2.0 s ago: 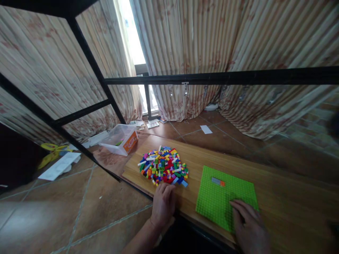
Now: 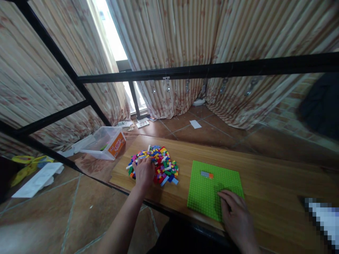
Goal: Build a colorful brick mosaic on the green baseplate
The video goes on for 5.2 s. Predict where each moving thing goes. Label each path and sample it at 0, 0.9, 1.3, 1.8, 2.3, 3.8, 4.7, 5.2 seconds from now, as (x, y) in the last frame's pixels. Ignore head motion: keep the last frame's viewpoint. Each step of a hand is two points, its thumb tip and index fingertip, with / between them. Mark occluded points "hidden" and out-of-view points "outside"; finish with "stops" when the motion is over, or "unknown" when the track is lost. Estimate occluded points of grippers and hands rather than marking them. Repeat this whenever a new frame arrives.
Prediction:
dark green brick: hidden hidden (193, 203) (208, 204) (216, 176) stops
small light blue brick: hidden hidden (189, 204) (195, 207) hidden hidden hidden hidden
left hand: (152, 163)/(153, 159) (155, 166)/(156, 161) (193, 209)/(194, 205) (195, 205)/(195, 204) (155, 162)/(155, 159) (205, 184)/(212, 175) (207, 181)/(212, 173) (207, 184)/(212, 172)
right hand: (223, 201)/(218, 195) (223, 199)/(218, 194) (198, 214)/(192, 203) (211, 208)/(206, 201) (218, 179)/(213, 174) (217, 177)/(211, 173) (222, 170)/(217, 169) (216, 172)/(217, 172)

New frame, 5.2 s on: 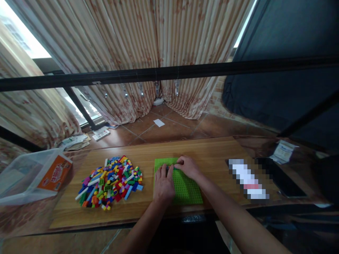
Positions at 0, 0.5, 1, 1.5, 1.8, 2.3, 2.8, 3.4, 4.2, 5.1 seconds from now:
dark blue brick: hidden hidden hidden hidden hidden hidden (110, 164) (142, 180) (164, 173) (164, 174)
left hand: (169, 179)/(172, 166) (171, 177)/(173, 166) (180, 181)/(176, 167) (175, 190)/(170, 170) (116, 182)/(116, 172) (110, 170)/(114, 171) (109, 168)/(110, 169) (143, 182)/(143, 173) (163, 175)/(162, 170) (165, 177)/(161, 175)
right hand: (175, 165)/(176, 164) (175, 165)/(177, 165) (182, 156)/(179, 162) (182, 161)/(180, 164) (182, 163)/(181, 164) (182, 164)/(182, 164) (181, 164)/(181, 164) (181, 163)/(180, 164) stops

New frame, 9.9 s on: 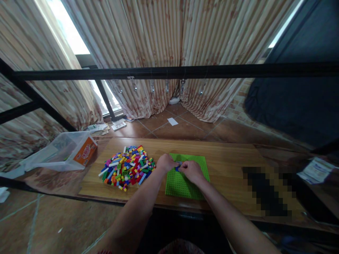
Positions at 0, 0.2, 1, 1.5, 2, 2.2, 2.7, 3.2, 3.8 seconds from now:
left hand: (177, 165)/(174, 166) (177, 165)/(174, 167) (175, 171)/(173, 168) (174, 171)/(173, 167) (167, 194)/(169, 189) (146, 195)/(148, 194) (123, 192)/(125, 189) (99, 170)/(94, 168) (107, 168)/(107, 166)
right hand: (179, 168)/(180, 171) (179, 169)/(180, 172) (195, 171)/(193, 173) (194, 175)/(191, 176) (195, 176)/(193, 177) (195, 175)/(193, 175) (172, 181)/(169, 181) (163, 177)/(160, 179) (145, 150)/(140, 150)

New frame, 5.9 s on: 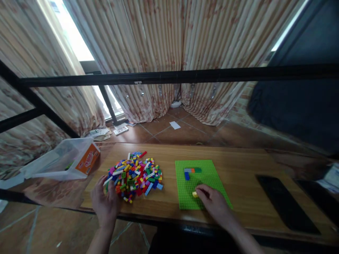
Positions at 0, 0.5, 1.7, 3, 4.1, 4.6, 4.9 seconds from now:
yellow brick: (195, 194) (189, 186) (191, 184) hidden hidden hidden hidden
left hand: (111, 181)/(108, 176) (182, 192)/(182, 180) (185, 192)/(188, 180) (188, 193)/(190, 183) (196, 199)/(190, 179) (200, 200)/(190, 180) (199, 202)/(190, 181)
right hand: (197, 190)/(194, 193) (194, 181)/(192, 182) (198, 185)/(192, 183) (197, 194)/(188, 185) (208, 186)/(205, 177) (200, 180)/(198, 170) (200, 179)/(199, 169)

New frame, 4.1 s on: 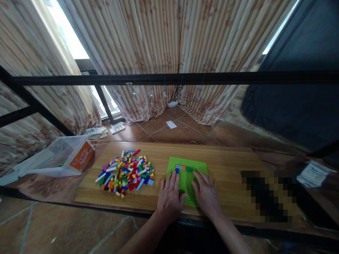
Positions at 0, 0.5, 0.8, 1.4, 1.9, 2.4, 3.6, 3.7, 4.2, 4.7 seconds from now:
narrow dark blue brick: hidden hidden hidden (147, 184) (148, 184) (154, 178) (182, 181) stops
left hand: (184, 194)/(180, 175) (188, 194)/(179, 176) (186, 196)/(179, 177) (145, 219)/(151, 204) (145, 213)/(151, 202) (144, 211)/(150, 201) (173, 188)/(176, 178) (173, 188)/(176, 178) (173, 191)/(180, 181) (174, 189)/(180, 181)
right hand: (195, 182)/(194, 173) (189, 176)/(188, 167) (189, 176)/(189, 166) (149, 187)/(148, 180) (147, 184)/(146, 181) (158, 179)/(155, 179) (183, 183)/(180, 179) stops

